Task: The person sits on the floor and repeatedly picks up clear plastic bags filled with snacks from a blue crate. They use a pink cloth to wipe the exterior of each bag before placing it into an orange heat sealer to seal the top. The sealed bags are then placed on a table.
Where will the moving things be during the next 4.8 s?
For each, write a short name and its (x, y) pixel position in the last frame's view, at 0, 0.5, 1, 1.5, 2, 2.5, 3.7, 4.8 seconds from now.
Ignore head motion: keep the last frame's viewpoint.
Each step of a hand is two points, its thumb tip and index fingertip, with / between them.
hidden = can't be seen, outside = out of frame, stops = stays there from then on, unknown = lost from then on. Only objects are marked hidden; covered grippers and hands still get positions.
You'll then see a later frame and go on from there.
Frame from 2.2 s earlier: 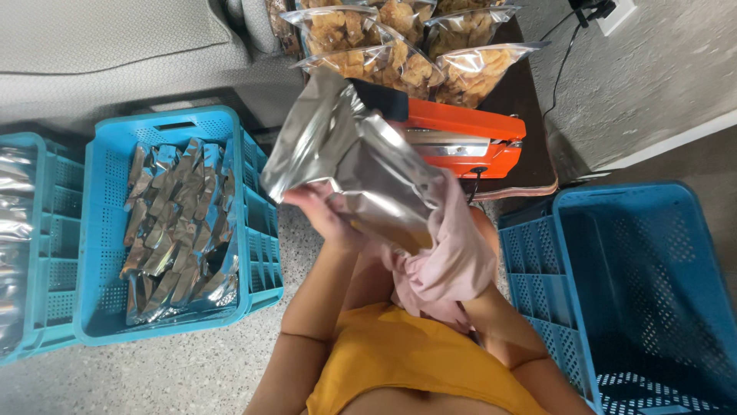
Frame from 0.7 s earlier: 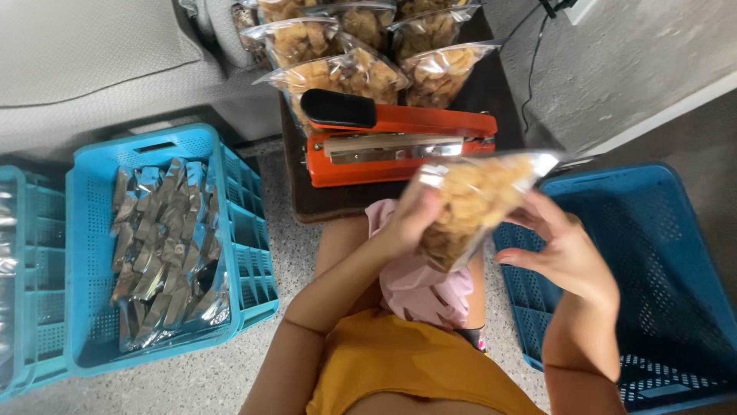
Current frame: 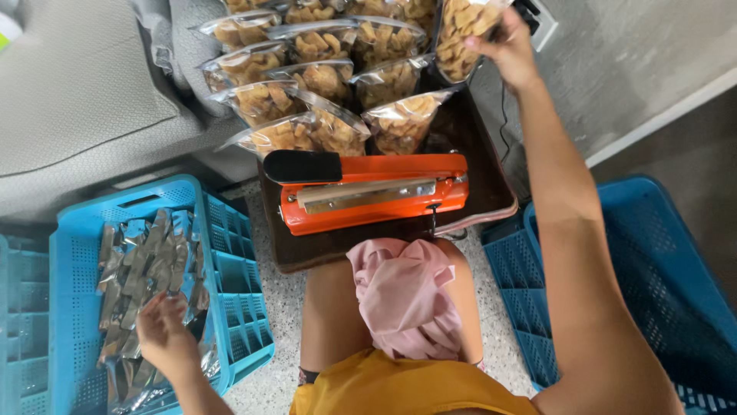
pink cloth: (405, 296) (405, 296) (405, 296) (386, 304) (383, 284) (409, 267) (403, 277) (375, 275)
clear and foil snack bag: (466, 35) (435, 11) (418, 10) (418, 10) (418, 10) (418, 10) hidden hidden
clear and foil snack bag: hidden (200, 345) (182, 345) (160, 370) (300, 299) (319, 284) (322, 283) (325, 301)
left hand: (163, 304)/(163, 301) (202, 338)/(193, 345) (185, 332)/(169, 339) (144, 363)/(143, 338) (300, 258)/(285, 260) (305, 246)/(302, 242) (313, 249)/(293, 228) (315, 247)/(321, 231)
right hand: (463, 41)/(476, 6) (440, 62)/outside (424, 287)/(427, 273) (351, 282)/(352, 268) (361, 224)/(381, 209) (455, 233)/(456, 214) (411, 253)/(397, 248) (340, 254)/(329, 240)

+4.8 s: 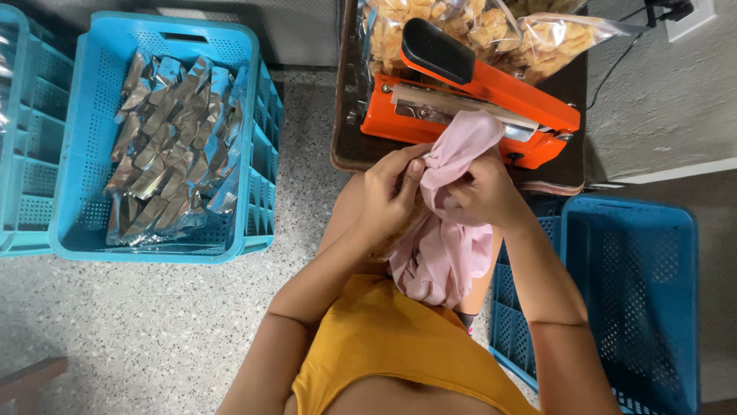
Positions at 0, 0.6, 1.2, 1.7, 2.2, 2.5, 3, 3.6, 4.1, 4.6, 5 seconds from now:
pink cloth: (449, 213) (450, 212) (482, 199) (455, 209) (457, 214) (457, 214) (417, 227) (407, 227) (441, 234) (437, 217) (445, 268)
clear and foil snack bag: (409, 219) (402, 218) (424, 213) (406, 221) (408, 219) (398, 208) (359, 166) (333, 170) (391, 136) (407, 151) (428, 185)
left hand: (421, 159)/(429, 145) (409, 157)/(422, 149) (426, 183)/(426, 167) (400, 170)/(407, 166) (402, 172)/(402, 177) (361, 134)/(378, 146) (351, 95)/(373, 113) (348, 115)/(361, 109) (330, 149)/(383, 105) (404, 215)/(365, 143) (369, 185)/(394, 124)
right hand: (437, 177)/(433, 157) (429, 205)/(431, 169) (469, 194)/(478, 163) (444, 201)/(453, 177) (441, 210)/(454, 181) (419, 234)/(426, 200) (347, 245)/(358, 216) (343, 237)/(354, 208) (405, 208)/(416, 180) (380, 205)/(393, 179) (472, 287)/(474, 263)

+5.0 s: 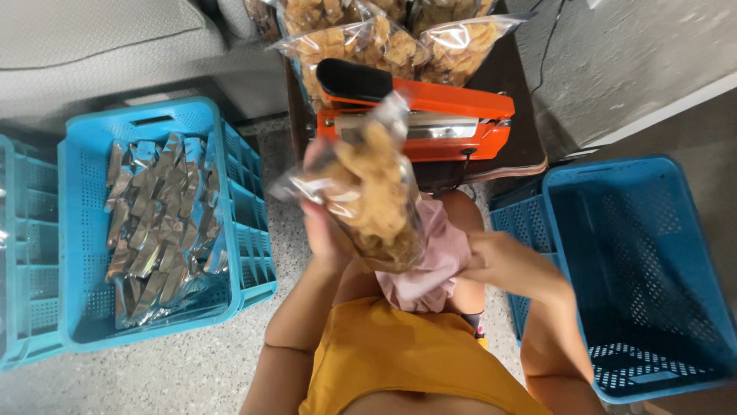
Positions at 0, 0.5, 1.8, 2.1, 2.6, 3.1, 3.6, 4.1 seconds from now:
pink cloth: (428, 263) (417, 245) (417, 245) (402, 241) (462, 231) (466, 235) (443, 230) (456, 220)
clear and foil snack bag: (366, 190) (579, 161) (500, 0) stops
clear and foil snack bag: hidden hidden (197, 264) (168, 220) (341, 209) (360, 203) (400, 208) (388, 223)
left hand: (310, 202)/(331, 144) (409, 218)/(365, 163) (217, 280)/(199, 273) (155, 242)/(148, 242) (293, 189)/(306, 174) (327, 154)/(338, 155) (390, 210)/(396, 192) (383, 184)/(361, 147)
right hand: (454, 274)/(451, 251) (534, 202)/(565, 143) (493, 213)/(483, 232) (413, 228)/(434, 232) (497, 211)/(489, 205) (543, 225)/(527, 207) (440, 210)/(426, 189) (448, 187)/(436, 164)

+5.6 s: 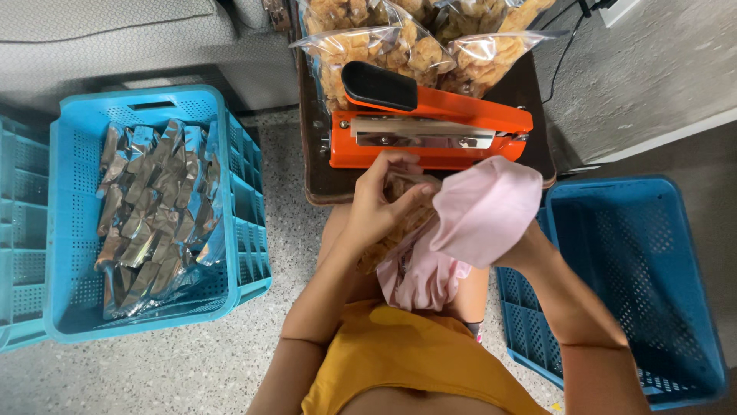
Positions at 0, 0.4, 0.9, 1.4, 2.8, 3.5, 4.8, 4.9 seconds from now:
pink cloth: (466, 225) (456, 215) (445, 214) (446, 221) (429, 229) (472, 218) (450, 250) (454, 250)
clear and foil snack bag: (397, 219) (409, 226) (398, 233) (396, 241) (381, 254) (414, 210) (384, 144) (394, 163)
left hand: (427, 190)/(412, 160) (420, 188)/(423, 165) (411, 173)/(418, 163) (406, 177)/(418, 168) (388, 183)/(388, 184) (383, 154)/(367, 147) (317, 158)/(319, 124) (329, 172)/(328, 133)
right hand: (458, 211)/(449, 190) (451, 186)/(447, 163) (434, 205)/(427, 185) (434, 207)/(431, 186) (416, 201)/(407, 181) (458, 176)/(466, 150) (432, 205)/(443, 174) (435, 229)/(449, 196)

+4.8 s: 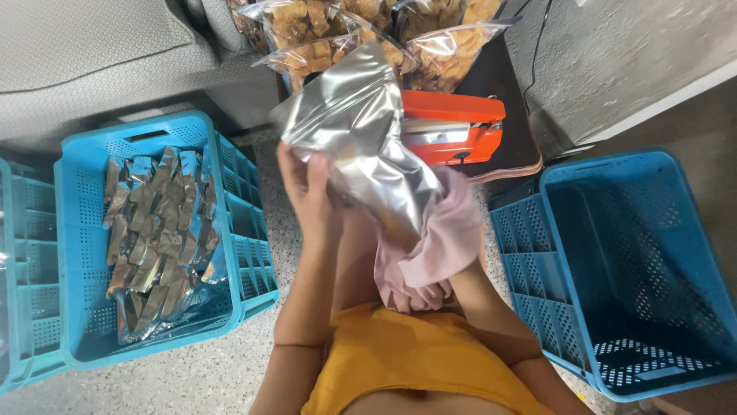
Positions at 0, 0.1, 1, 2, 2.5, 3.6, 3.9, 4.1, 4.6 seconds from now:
pink cloth: (435, 242) (436, 241) (418, 254) (434, 222) (434, 222) (438, 204) (412, 210) (398, 233) (472, 233)
clear and foil snack bag: (359, 144) (369, 161) (325, 193) outside outside hidden hidden hidden (487, 66)
clear and foil snack bag: hidden hidden hidden hidden hidden (209, 238) (232, 233) (282, 219) (404, 244)
left hand: (293, 164)/(296, 132) (305, 176)/(304, 140) (283, 236)/(307, 158) outside outside (216, 248)/(213, 253) (241, 251)/(238, 254) (288, 237)/(282, 240) (427, 180)/(406, 142)
right hand: (414, 199)/(422, 168) (418, 222)/(427, 189) (405, 292)/(380, 265) (534, 22)/outside (510, 49)/outside (424, 187)/(421, 176) (367, 220)/(377, 188) (349, 231)/(364, 193) (458, 222)/(459, 212)

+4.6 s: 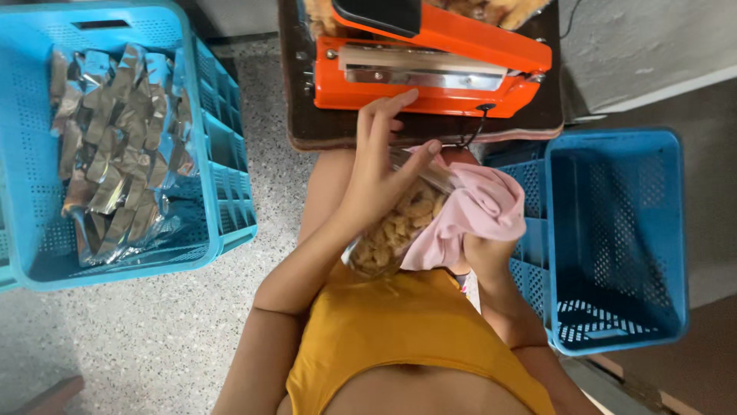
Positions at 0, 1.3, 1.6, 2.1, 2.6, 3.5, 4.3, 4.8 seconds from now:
pink cloth: (472, 213) (441, 192) (456, 195) (451, 192) (452, 183) (421, 191) (427, 184) (410, 183)
clear and foil snack bag: (397, 219) (386, 250) (400, 224) (393, 216) (409, 196) (383, 207) (394, 135) (349, 139)
left hand: (434, 147)/(416, 98) (412, 186)/(414, 174) (406, 179)/(416, 176) (392, 160)/(404, 158) (404, 183)/(408, 158) (378, 160)/(391, 148) (400, 166)/(375, 120) (369, 188)/(354, 162)
right hand: (459, 199)/(463, 189) (433, 185)/(428, 162) (450, 188)/(447, 162) (444, 183)/(444, 155) (452, 171)/(453, 141) (441, 178)/(432, 143) (396, 190)/(407, 150) (358, 196)/(365, 156)

